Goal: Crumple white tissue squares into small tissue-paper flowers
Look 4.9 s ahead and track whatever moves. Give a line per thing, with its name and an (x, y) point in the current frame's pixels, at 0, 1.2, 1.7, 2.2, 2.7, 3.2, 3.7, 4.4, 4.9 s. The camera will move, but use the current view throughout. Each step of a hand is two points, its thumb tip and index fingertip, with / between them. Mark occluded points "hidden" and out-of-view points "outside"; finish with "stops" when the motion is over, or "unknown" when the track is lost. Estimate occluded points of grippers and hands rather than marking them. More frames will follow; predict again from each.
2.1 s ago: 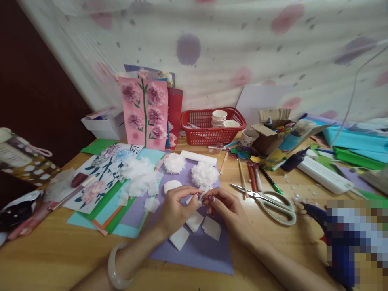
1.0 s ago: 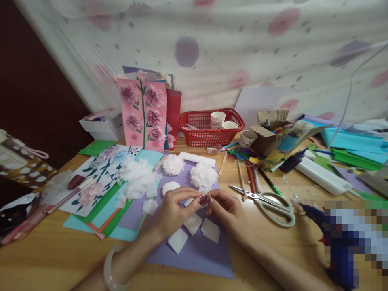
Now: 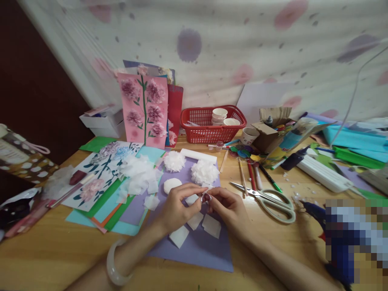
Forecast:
white tissue square stack: (204, 195) (205, 200) (208, 200) (208, 202) (216, 198) (216, 198) (209, 189) (208, 192) (208, 192)
thin white tissue sheet: hidden (199, 190) (185, 174) (167, 166) hidden hidden hidden hidden hidden
left hand: (200, 199)/(209, 192) (193, 185)/(198, 186) (183, 174)/(181, 174) (166, 173)/(164, 170) (185, 187)/(190, 186) (204, 189)/(205, 191) (208, 192)/(208, 186) (208, 201)/(200, 204) (208, 203)/(200, 205)
right hand: (207, 196)/(204, 199) (208, 198)/(208, 203) (216, 198)/(215, 198) (209, 197)/(205, 203) (235, 177)/(225, 187) (239, 176)/(230, 187) (213, 190)/(212, 197) (209, 199)/(210, 206) (209, 199)/(212, 208)

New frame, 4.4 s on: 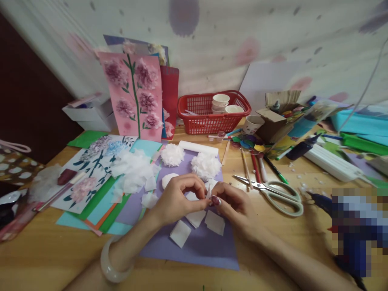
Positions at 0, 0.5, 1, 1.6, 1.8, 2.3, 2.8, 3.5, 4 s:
left hand: (212, 199)/(202, 204) (211, 202)/(203, 205) (207, 194)/(204, 178) (196, 180)/(194, 174) (190, 175)/(187, 171) (189, 175)/(195, 172) (187, 175)/(196, 174) (144, 150)/(136, 141) (200, 189)/(213, 183)
right hand: (213, 198)/(213, 205) (212, 197)/(215, 207) (215, 192)/(215, 200) (217, 190)/(219, 198) (220, 189)/(221, 196) (217, 192)/(219, 200) (213, 195)/(213, 203) (214, 189)/(215, 198) (214, 188)/(209, 194)

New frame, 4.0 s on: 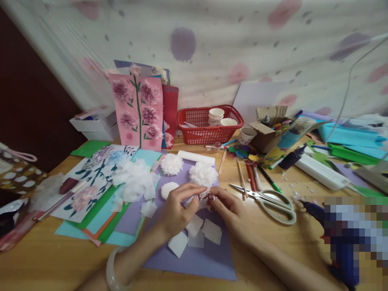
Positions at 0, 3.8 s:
left hand: (197, 197)/(210, 191) (198, 250)/(209, 252)

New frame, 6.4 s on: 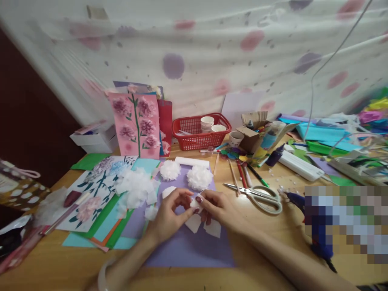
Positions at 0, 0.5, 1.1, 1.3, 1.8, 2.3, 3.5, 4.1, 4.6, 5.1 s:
white tissue square stack: (196, 203) (196, 207) (197, 211) (198, 212) (197, 209) (196, 205) (200, 206) stops
left hand: (195, 207)/(191, 196) (187, 203)/(188, 202) (191, 208)/(190, 208) (190, 209)/(190, 210) (187, 205)/(189, 199) (185, 207)/(195, 199) (189, 210)/(192, 203) (186, 212)/(198, 198) (186, 210)/(197, 198) (186, 208)/(195, 205)
right hand: (195, 198)/(199, 209) (194, 204)/(193, 210) (196, 205)/(192, 215) (197, 203)/(194, 217) (198, 204)/(195, 210) (197, 205)/(194, 208) (196, 206)/(199, 212) stops

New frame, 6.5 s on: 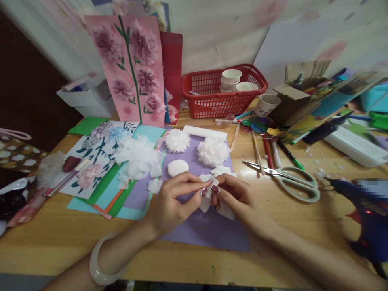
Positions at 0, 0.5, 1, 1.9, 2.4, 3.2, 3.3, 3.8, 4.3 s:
white tissue square stack: (210, 187) (211, 186) (215, 180) (218, 179) (210, 180) (212, 181) (211, 180) (228, 178) (207, 185)
left hand: (200, 192)/(213, 186) (199, 188)/(205, 186) (191, 169)/(190, 164) (211, 185)/(219, 178) (204, 190)/(217, 179) (204, 189)/(208, 181) (201, 185)/(205, 182) (194, 174)/(185, 172) (212, 193)/(206, 179)
right hand: (213, 187)/(212, 195) (214, 187)/(214, 193) (219, 181)/(221, 189) (220, 181)/(219, 189) (217, 183)/(216, 184) (214, 183)/(213, 187) (214, 183)/(214, 187) (231, 190)/(230, 178) (212, 187)/(213, 194)

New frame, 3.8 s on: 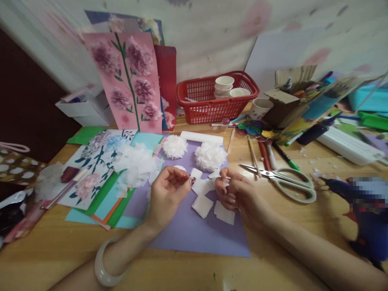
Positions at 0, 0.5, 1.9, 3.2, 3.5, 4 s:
white tissue square stack: (225, 183) (204, 191) (206, 191) (209, 185) (212, 184) (210, 193)
thin white tissue sheet: hidden hidden hidden (197, 180) (170, 153) hidden
left hand: (191, 180)/(182, 179) (210, 199)/(203, 184) (203, 198)/(206, 182) (190, 178)/(191, 177) (164, 156)/(163, 155) (213, 205)/(212, 184)
right hand: (228, 195)/(226, 183) (209, 193)/(210, 200) (210, 197)/(213, 204) (217, 186)/(219, 197) (216, 185)/(216, 193) (215, 191)/(213, 200)

